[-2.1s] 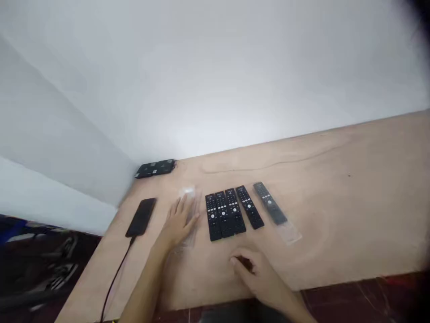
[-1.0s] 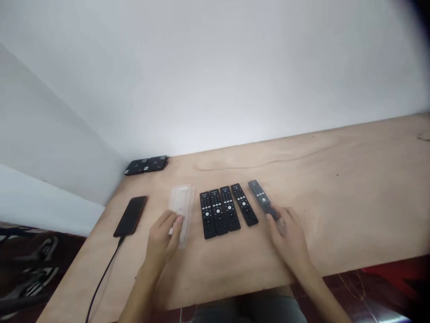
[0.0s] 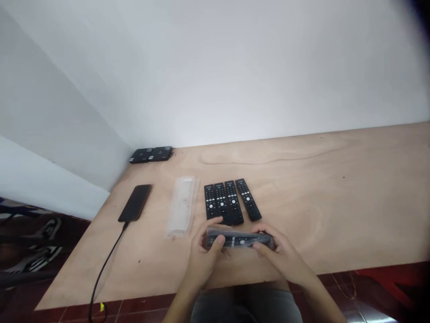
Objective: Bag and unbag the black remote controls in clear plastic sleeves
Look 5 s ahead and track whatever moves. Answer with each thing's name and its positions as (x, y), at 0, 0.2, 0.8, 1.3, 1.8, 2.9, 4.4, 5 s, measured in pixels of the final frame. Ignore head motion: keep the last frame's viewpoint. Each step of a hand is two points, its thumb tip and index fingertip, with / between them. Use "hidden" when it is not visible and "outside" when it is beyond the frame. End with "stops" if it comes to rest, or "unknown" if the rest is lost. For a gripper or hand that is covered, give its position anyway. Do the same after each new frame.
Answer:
black remote control: (240, 240) (227, 244) (213, 243) (213, 240) (213, 241) (213, 239) (218, 243) (227, 247)
clear plastic sleeve: (244, 240) (233, 245) (224, 241) (223, 238) (222, 238) (222, 237) (227, 241) (232, 244)
left hand: (223, 236)/(220, 221) (211, 231)/(211, 233) unknown
right hand: (254, 242)/(250, 235) (254, 242)/(252, 237) (268, 231)/(265, 233) (261, 231)/(259, 227) (261, 235)/(258, 234) (258, 233)/(255, 234) (256, 239)/(249, 239) (258, 235)/(255, 235)

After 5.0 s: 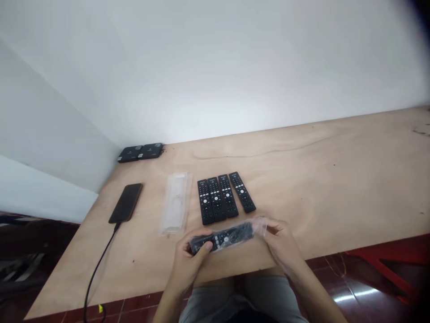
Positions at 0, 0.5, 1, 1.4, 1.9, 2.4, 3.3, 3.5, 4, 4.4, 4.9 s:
black remote control: (222, 240) (229, 238) (289, 216) (271, 189) (258, 190) stops
clear plastic sleeve: (227, 237) (230, 238) (220, 238) (230, 245) (230, 260) (222, 260) (168, 203) (171, 203) stops
left hand: (209, 240)/(208, 234) (206, 242)/(203, 234) (191, 244)/(189, 242) (201, 250)/(201, 246) (203, 247)/(203, 240) (201, 230)/(202, 222) (168, 188)/(166, 185) (171, 187)/(166, 183) (187, 198)/(180, 185) (190, 201)/(186, 185) (214, 226)/(224, 210)
right hand: (253, 226)/(250, 226) (256, 229)/(254, 229) (312, 206)/(308, 208) (285, 196)/(285, 193) (266, 199)/(266, 199) (224, 255)/(224, 266) (227, 234)/(228, 248) (226, 234)/(227, 248) (227, 235)/(226, 248) (240, 230)/(236, 235) (251, 216)/(245, 207)

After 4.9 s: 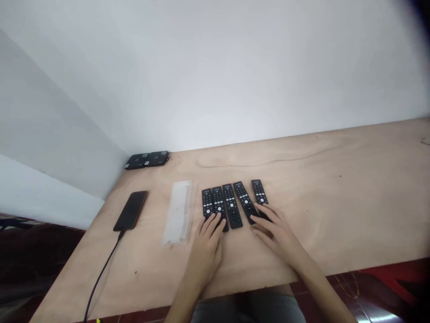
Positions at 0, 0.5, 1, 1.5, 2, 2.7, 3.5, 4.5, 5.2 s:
black remote control: (208, 211) (208, 211) (208, 211) (206, 221) (211, 229) (236, 234) (238, 238) (236, 253) (237, 251)
left hand: (218, 237)/(228, 220) (221, 232)/(226, 220) (213, 232)/(217, 219) (212, 229)/(204, 210) (220, 232)/(194, 214) (211, 236)/(206, 227) (211, 250)/(213, 243) (232, 255)/(229, 242) (228, 255)/(226, 242)
right hand: (256, 228)/(250, 218) (258, 227)/(250, 219) (258, 225)/(252, 221) (258, 225)/(253, 221) (251, 246)/(244, 234) (261, 228)/(262, 224) (260, 233)/(258, 228) (242, 260)/(236, 239) (250, 256)/(241, 240)

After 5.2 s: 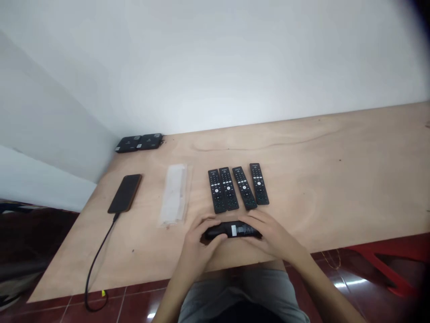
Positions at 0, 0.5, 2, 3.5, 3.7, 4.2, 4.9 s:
black remote control: (232, 231) (235, 228) (237, 229) (230, 235) (231, 233) (209, 228) (202, 193)
left hand: (223, 234)/(221, 223) (214, 239)/(213, 219) (207, 240)/(204, 220) (218, 244)/(226, 234) (213, 239)/(215, 225) (198, 217)/(197, 209) (199, 181)/(199, 172)
right hand: (244, 236)/(236, 221) (247, 233)/(240, 220) (249, 235)/(241, 219) (237, 244)/(231, 228) (238, 241)/(234, 231) (228, 230)/(227, 242) (243, 210)/(234, 199)

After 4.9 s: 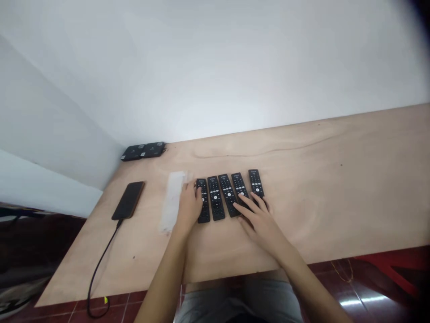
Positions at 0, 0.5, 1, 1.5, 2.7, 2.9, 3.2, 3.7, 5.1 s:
black remote control: (216, 198) (216, 198) (216, 203) (226, 229) (227, 227) (227, 226) (226, 227) (229, 240) (230, 243)
left hand: (199, 187)/(200, 179) (224, 223)/(216, 177) (218, 230)/(223, 179) (237, 248)/(225, 199) (204, 234)/(201, 231) (204, 234)/(200, 230) (205, 240)/(199, 228) (210, 246)/(207, 239) (220, 250)/(222, 235)
right hand: (243, 217)/(234, 206) (245, 217)/(238, 202) (247, 215)/(242, 201) (244, 241)/(236, 238) (252, 222)/(257, 222) (252, 223)/(256, 221) (255, 221)/(257, 227) (248, 235)/(245, 222) (244, 255)/(237, 234)

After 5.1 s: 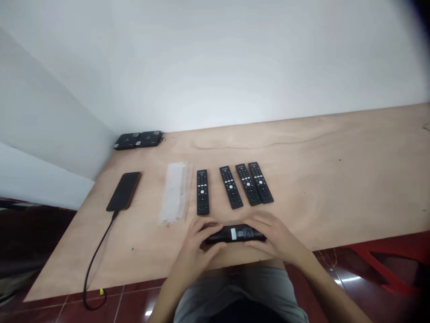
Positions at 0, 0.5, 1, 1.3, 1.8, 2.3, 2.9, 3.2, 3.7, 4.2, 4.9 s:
black remote control: (234, 233) (236, 231) (237, 229) (237, 230) (238, 230) (237, 230) (234, 236) (233, 236) (231, 233) (229, 234) (223, 214)
left hand: (222, 240)/(225, 226) (212, 241)/(213, 221) (206, 245)/(204, 228) (207, 244)/(206, 227) (208, 245)/(206, 226) (208, 245)/(203, 229) (219, 245)/(226, 234) (219, 246)/(227, 233) (219, 244)/(226, 228) (209, 222)/(204, 209) (205, 217)/(209, 212)
right hand: (246, 244)/(240, 225) (252, 235)/(246, 220) (252, 234)/(247, 219) (252, 234)/(247, 219) (252, 235)/(246, 221) (251, 236)/(246, 221) (246, 244)/(240, 226) (245, 243)/(238, 226) (244, 242)/(238, 224) (243, 254)/(235, 229) (225, 239)/(225, 214)

